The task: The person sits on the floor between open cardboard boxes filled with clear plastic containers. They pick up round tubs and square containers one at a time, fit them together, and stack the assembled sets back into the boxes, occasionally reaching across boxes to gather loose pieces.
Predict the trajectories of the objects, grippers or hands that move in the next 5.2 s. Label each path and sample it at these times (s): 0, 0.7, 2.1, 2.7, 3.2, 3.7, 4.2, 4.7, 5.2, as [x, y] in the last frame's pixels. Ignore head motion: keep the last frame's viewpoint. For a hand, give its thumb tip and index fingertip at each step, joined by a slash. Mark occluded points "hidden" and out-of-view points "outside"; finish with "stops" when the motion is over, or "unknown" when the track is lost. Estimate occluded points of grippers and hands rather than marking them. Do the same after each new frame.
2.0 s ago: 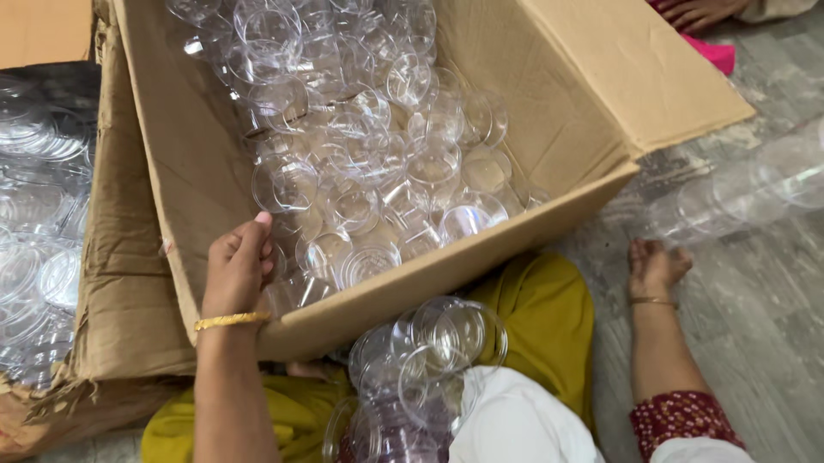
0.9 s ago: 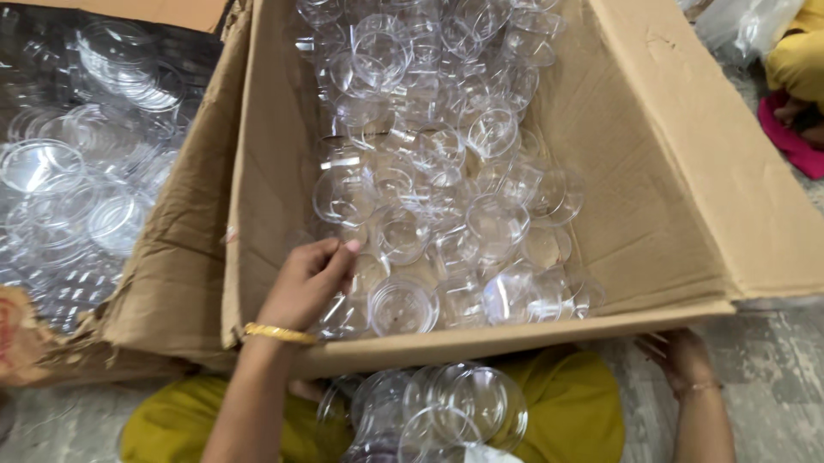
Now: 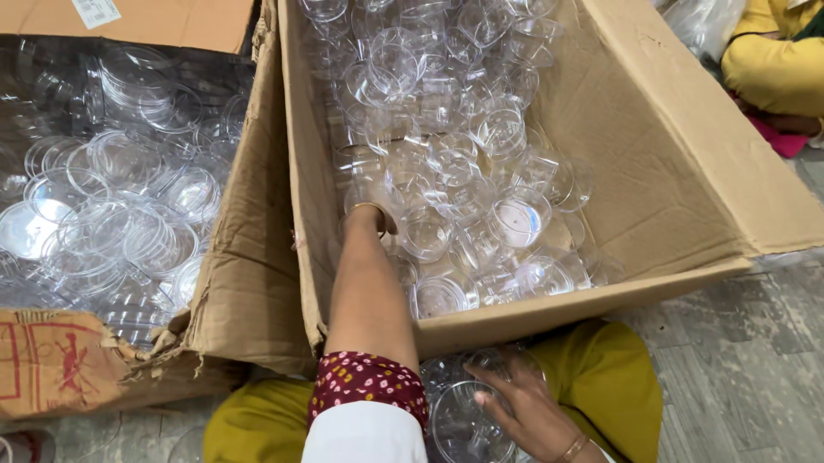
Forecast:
clear round plastic tub: [384, 208] [414, 229] [419, 251] [420, 263] [439, 253] [452, 253] [735, 362] [687, 358] [685, 371]
clear round plastic lid: [505, 379] [495, 203] [446, 263] [442, 261] [472, 250] [483, 253] [777, 373] [694, 356] [691, 369]
clear round plastic lid: hidden hidden hidden hidden hidden hidden hidden [519, 377] [527, 397]
left hand: [393, 204]/[379, 214] [416, 216]/[377, 160] [394, 210]/[400, 189] [389, 211]/[413, 202] [458, 271]/[431, 203] [460, 257]/[443, 209] [425, 243]/[411, 223] [397, 228]/[402, 229] [412, 243]/[399, 239]
right hand: [481, 397]/[470, 363] [476, 225]/[484, 170] [429, 307]/[440, 211] [430, 311]/[441, 215] [464, 297]/[461, 200] [469, 289]/[462, 200] [745, 393]/[783, 322] [653, 332]/[687, 315] [527, 415]/[517, 376]

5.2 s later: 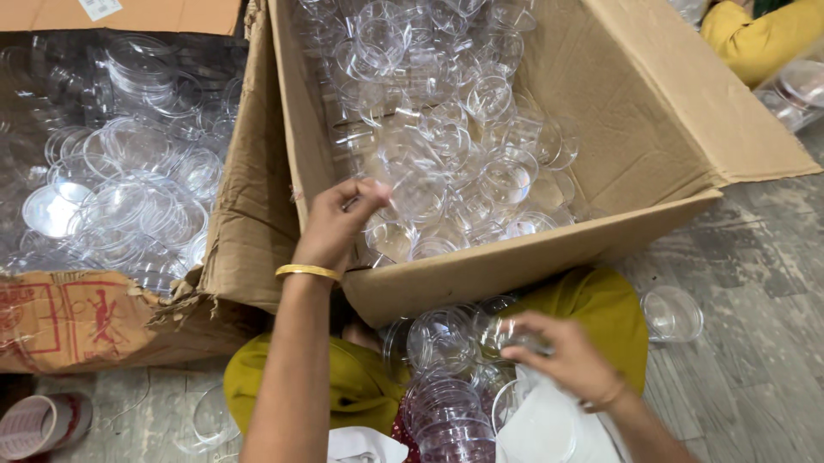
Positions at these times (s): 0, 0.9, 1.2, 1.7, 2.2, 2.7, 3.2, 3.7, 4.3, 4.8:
clear round plastic tub: [409, 188] [404, 195] [409, 191] [408, 196] [414, 199] [470, 189] [687, 315] [688, 307] [685, 312] [704, 314]
clear round plastic lid: [510, 338] [443, 202] [435, 188] [429, 194] [437, 199] [516, 192] [700, 312] [701, 305] [693, 312] [714, 311]
clear round plastic tub: hidden hidden hidden hidden hidden hidden [419, 196] [407, 141] [421, 146] [381, 158]
left hand: [390, 194]/[381, 194] [367, 158]/[376, 146] [381, 159]/[390, 147] [385, 163]/[398, 151] [383, 171]/[397, 157] [422, 168]/[431, 148] [434, 227]/[442, 217] [412, 165]/[407, 139] [395, 153]/[393, 154] [324, 158]/[364, 143]
right hand: [510, 353]/[500, 320] [429, 241]/[430, 158] [421, 229]/[432, 144] [422, 236]/[426, 154] [419, 241]/[424, 157] [476, 235]/[507, 144] [661, 319]/[703, 283] [662, 325]/[706, 285] [652, 335]/[689, 300] [608, 379]/[645, 363]

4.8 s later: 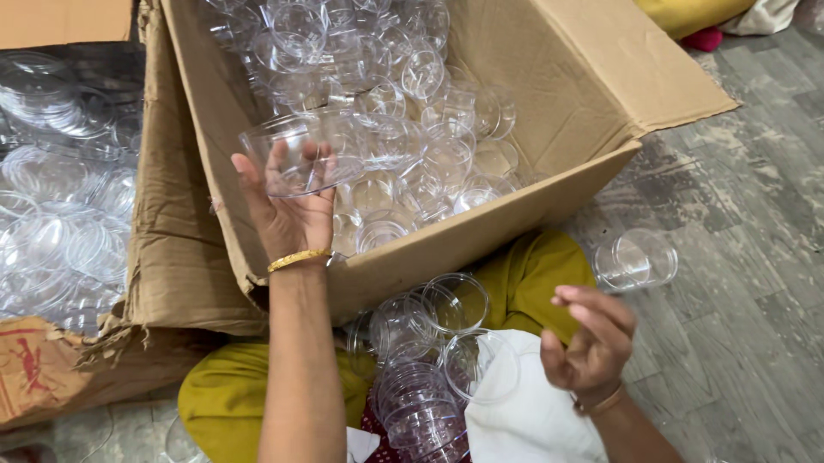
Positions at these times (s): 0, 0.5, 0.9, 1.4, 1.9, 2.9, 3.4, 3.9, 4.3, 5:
clear round plastic tub: [299, 153] [281, 166] [322, 172] [345, 172] [354, 180] [688, 233] [669, 246] [664, 246] [670, 252] [670, 252]
clear round plastic lid: [455, 302] [455, 302] [467, 314] [405, 153] [385, 177] [702, 229] [677, 243] [674, 244] [681, 248] [681, 248]
clear round plastic tub: hidden hidden hidden hidden hidden hidden hidden hidden [383, 211] [355, 152]
left hand: [230, 163]/[282, 138] [215, 183]/[273, 149] [260, 165]/[291, 137] [327, 162]/[344, 130] [352, 163]/[348, 134] [383, 227]/[385, 199] [363, 235]/[382, 211] [363, 221]/[367, 214] [383, 210]/[381, 212] [323, 129]/[322, 135]
right hand: [550, 337]/[580, 316] [523, 277]/[521, 254] [450, 324]/[447, 314] [391, 181]/[406, 147] [386, 229]/[375, 133] [651, 248]/[724, 198] [636, 263]/[685, 227] [636, 266]/[688, 232] [499, 279]/[504, 250] [469, 260]/[480, 250]

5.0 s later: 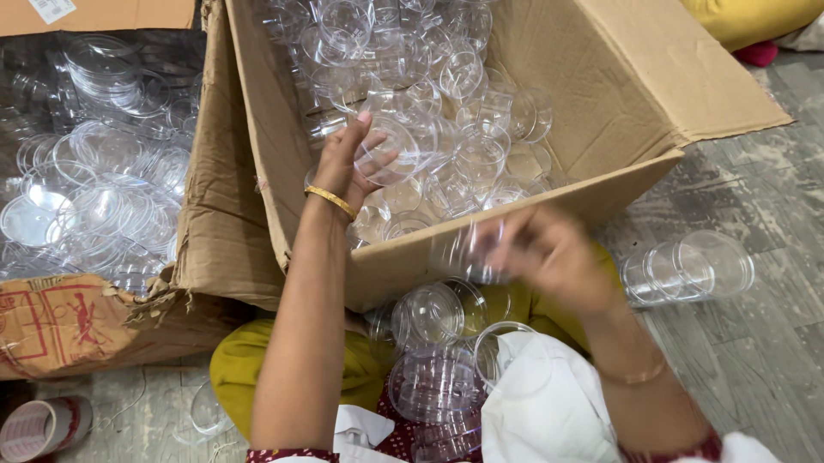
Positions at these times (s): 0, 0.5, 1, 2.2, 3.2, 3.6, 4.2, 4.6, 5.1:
clear round plastic tub: [390, 145] [385, 151] [398, 151] [400, 151] [405, 149] [403, 144] [404, 150] stops
clear round plastic lid: [474, 251] [428, 143] [423, 147] [428, 149] [435, 147] stops
left hand: [363, 120]/[360, 127] [363, 117]/[368, 113] [377, 128]/[369, 118] [411, 185]/[381, 113] [414, 168]/[388, 104] [410, 153]/[385, 96] [407, 148]/[389, 110] stops
right hand: [496, 257]/[507, 248] [421, 166]/[437, 116] [410, 193]/[425, 100] [420, 192]/[425, 110] [430, 178]/[434, 103] [429, 175]/[437, 92] [423, 186]/[428, 102] stops

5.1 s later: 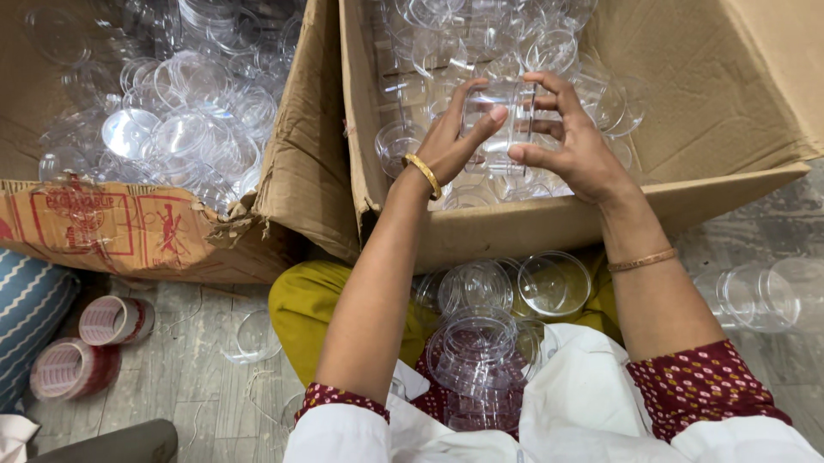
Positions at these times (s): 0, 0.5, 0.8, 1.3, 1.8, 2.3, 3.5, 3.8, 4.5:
clear round plastic tub: [496, 122] [498, 118] [496, 117] [494, 121] [492, 121] [490, 124] [486, 149] [502, 139] outside
clear round plastic lid: [527, 121] [529, 119] [528, 118] [524, 124] [520, 123] [518, 124] [508, 146] [535, 140] outside
left hand: [500, 117]/[483, 82] [503, 114]/[486, 79] [503, 111]/[487, 75] [498, 116]/[486, 83] [498, 114]/[487, 77] [498, 119]/[481, 82] [479, 110]/[476, 124] [456, 99]/[476, 114] [464, 152]/[451, 166]
right hand: [512, 159]/[531, 77] [514, 159]/[535, 76] [510, 163]/[531, 76] [508, 162]/[533, 77] [506, 167]/[528, 81] [506, 166]/[524, 77] [498, 188]/[498, 99] [496, 183]/[520, 76] [781, 296]/outside

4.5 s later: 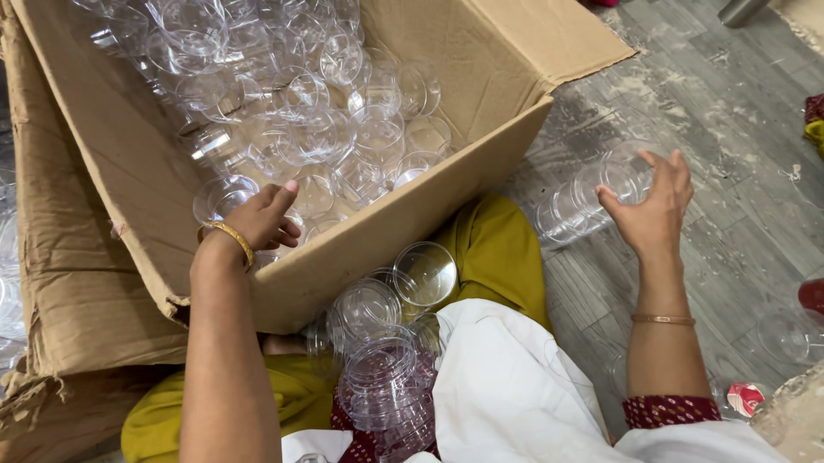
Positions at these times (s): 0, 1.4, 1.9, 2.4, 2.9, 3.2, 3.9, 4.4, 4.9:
clear round plastic tub: [627, 175] hidden [602, 179] stops
clear round plastic lid: [637, 170] hidden [608, 177] hidden hidden hidden hidden hidden hidden
clear round plastic tub: hidden [287, 114] [244, 101] [259, 143] [272, 137] [273, 146] [265, 154] [275, 152] [285, 151]
clear round plastic lid: [424, 273] [424, 273] [424, 273] [421, 153] [311, 129] [293, 145] [297, 145] [309, 140] [318, 142]
left hand: [293, 184]/[293, 199] [290, 147]/[264, 147] [267, 131]/[186, 91] [228, 133]/[212, 97] [234, 126]/[217, 89] [235, 131]/[226, 91] [243, 135]/[243, 99] [292, 157]/[267, 110] [306, 161]/[280, 113]
right hand: [600, 194]/[644, 153] [332, 126]/[298, 38] [363, 238]/[367, 238] [436, 170]/[432, 132] [312, 184]/[295, 60] [302, 200]/[266, 92] [310, 197]/[276, 93] [323, 190]/[284, 90] [322, 188]/[296, 100]

